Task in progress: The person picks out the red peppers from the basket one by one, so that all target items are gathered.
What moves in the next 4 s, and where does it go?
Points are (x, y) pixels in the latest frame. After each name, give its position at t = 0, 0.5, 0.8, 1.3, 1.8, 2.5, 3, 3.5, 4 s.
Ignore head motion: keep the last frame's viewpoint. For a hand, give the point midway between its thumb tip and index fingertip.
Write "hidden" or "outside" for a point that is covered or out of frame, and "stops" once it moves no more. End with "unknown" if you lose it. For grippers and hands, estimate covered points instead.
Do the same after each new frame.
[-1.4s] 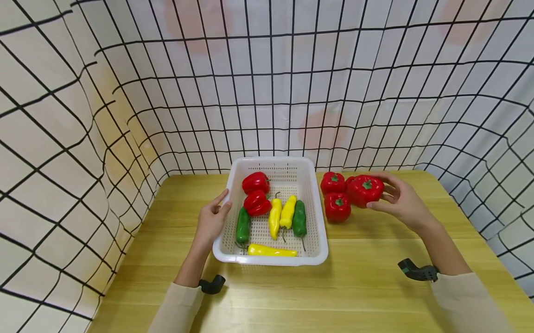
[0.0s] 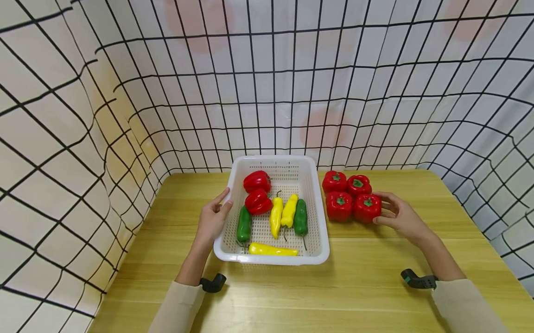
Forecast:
right hand: (375, 205) (379, 198) (379, 184) (344, 168) (300, 161) (270, 173) (265, 184) (264, 194) (266, 199)

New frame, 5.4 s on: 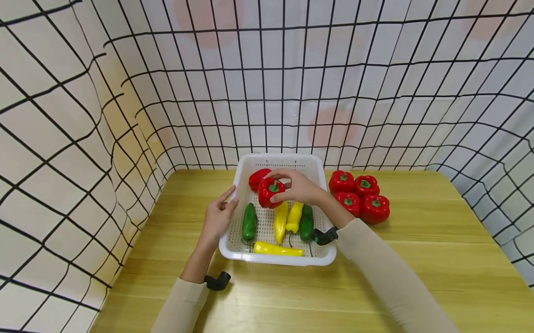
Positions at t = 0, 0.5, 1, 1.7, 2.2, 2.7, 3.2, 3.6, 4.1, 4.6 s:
red bell pepper: (271, 192) (287, 188) (310, 189) (351, 203) (360, 220) (355, 229) (353, 234) (353, 234) (348, 238) (348, 238)
right hand: (271, 188) (288, 182) (312, 182) (354, 198) (363, 215) (358, 225) (356, 228) (358, 230) (371, 218) (344, 185)

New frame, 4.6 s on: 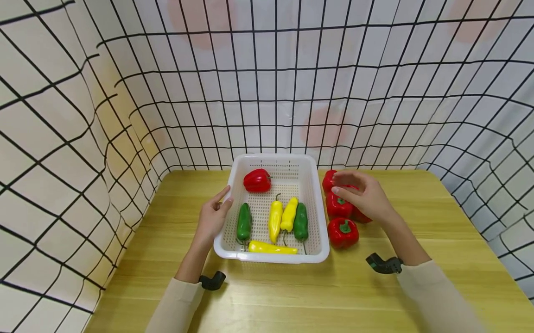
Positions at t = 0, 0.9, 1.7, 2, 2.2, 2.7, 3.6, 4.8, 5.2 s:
red bell pepper: (257, 180) (257, 180) (257, 180) (257, 180) (256, 184) (260, 185) (269, 184) (286, 183) (313, 189)
right hand: (337, 183) (276, 163) (266, 174) (265, 179) (267, 182) (267, 182) (269, 179) (290, 177) (317, 182)

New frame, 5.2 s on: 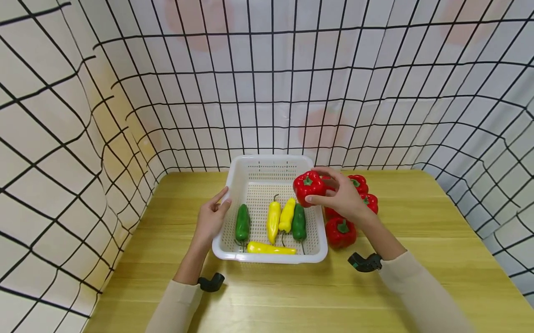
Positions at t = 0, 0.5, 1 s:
red bell pepper: (310, 189) (352, 194) (377, 215)
right hand: (314, 182) (355, 189) (379, 208)

